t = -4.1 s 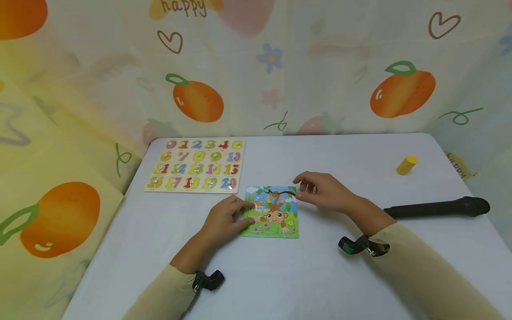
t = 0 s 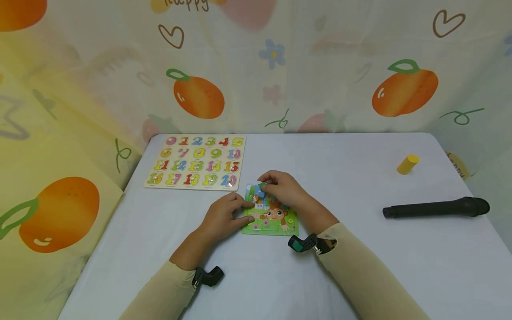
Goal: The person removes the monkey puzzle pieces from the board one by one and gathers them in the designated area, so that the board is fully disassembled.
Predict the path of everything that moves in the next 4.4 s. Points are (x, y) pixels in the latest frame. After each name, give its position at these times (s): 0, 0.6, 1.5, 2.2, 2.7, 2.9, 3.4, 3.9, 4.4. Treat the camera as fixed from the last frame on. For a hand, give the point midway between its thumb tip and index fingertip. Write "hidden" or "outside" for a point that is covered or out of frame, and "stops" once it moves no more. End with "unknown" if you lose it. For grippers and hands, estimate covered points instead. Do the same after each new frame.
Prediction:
jigsaw piece with sky and tree: (258, 191) (272, 184) (304, 187) (305, 188) (305, 188) (305, 188) (305, 188) hidden hidden
left hand: (249, 213) (249, 213) (249, 214) (249, 213) (252, 211) (259, 214) stops
right hand: (255, 184) (270, 178) (300, 181) (302, 180) (305, 175) (303, 174) (290, 172) (269, 180) (263, 191)

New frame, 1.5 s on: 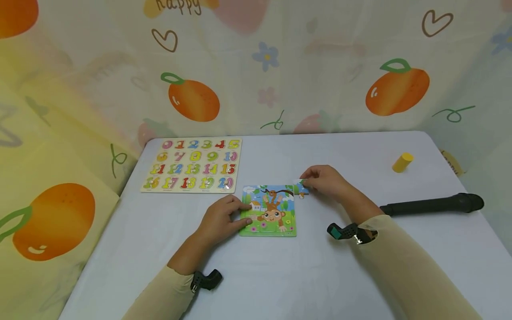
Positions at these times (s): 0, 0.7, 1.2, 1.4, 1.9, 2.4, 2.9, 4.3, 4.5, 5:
left hand: (247, 215) (247, 215) (249, 212) (257, 215) stops
right hand: (297, 181) (299, 180) (302, 175) (299, 174) (286, 173) (266, 181) (260, 193) (261, 197) (261, 196) (258, 191)

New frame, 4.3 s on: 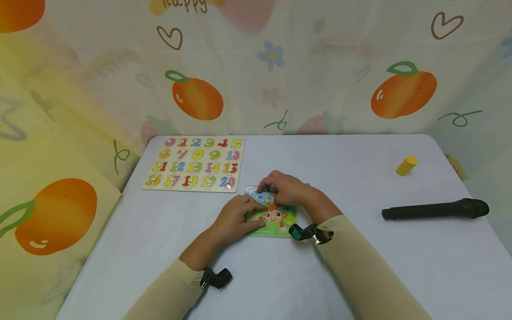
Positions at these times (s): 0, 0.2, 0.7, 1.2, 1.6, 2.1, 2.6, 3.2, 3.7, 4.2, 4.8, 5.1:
jigsaw piece with monkey tail and branch: (266, 196) (267, 195) (265, 194) (264, 193) (267, 191) (278, 186) (301, 182) (320, 188) (320, 189) stops
right hand: (263, 197) (263, 197) (259, 191) (259, 190) (261, 185) (272, 182) (294, 179) (313, 185) (313, 186) (313, 187) (315, 182) (312, 180)

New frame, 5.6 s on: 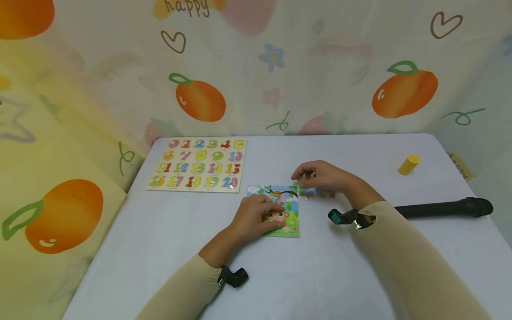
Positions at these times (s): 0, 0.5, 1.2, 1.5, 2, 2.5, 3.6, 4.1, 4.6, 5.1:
jigsaw piece with branch and green tab: (287, 196) (287, 196) (286, 197) (286, 196) (286, 196) (285, 193) (314, 186) (336, 186) (350, 190) (349, 190)
right hand: (292, 182) (277, 190) (278, 199) (278, 200) (278, 199) (275, 190) (302, 180) (325, 180) (337, 183) (337, 184)

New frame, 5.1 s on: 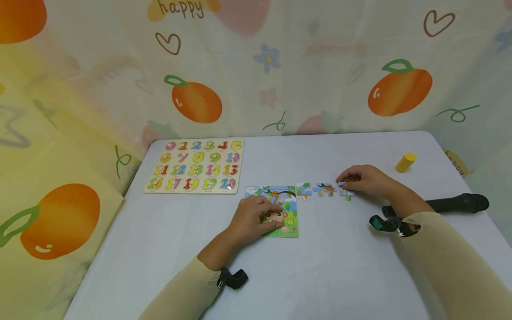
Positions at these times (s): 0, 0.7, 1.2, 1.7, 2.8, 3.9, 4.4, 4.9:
left hand: (278, 217) (272, 219) (245, 217) stops
right hand: (335, 183) (333, 180) (319, 182) (288, 194) (251, 206) (255, 205) (256, 205) (251, 205)

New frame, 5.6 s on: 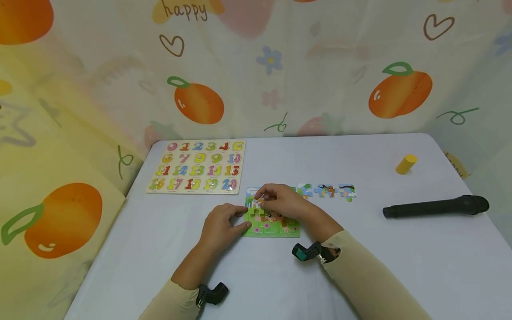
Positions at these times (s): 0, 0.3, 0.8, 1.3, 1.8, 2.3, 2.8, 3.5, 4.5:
jigsaw piece with house and grass: (258, 205) (261, 203) (281, 202) (300, 206) (306, 207) (307, 207) (306, 207) (307, 209) hidden
left hand: (244, 216) (244, 216) (244, 217) (244, 217) (244, 217) (244, 217) (244, 217) (246, 215) (257, 213)
right hand: (253, 201) (257, 196) (278, 198) (296, 202) (303, 203) (304, 203) (305, 203) (294, 195) (262, 199)

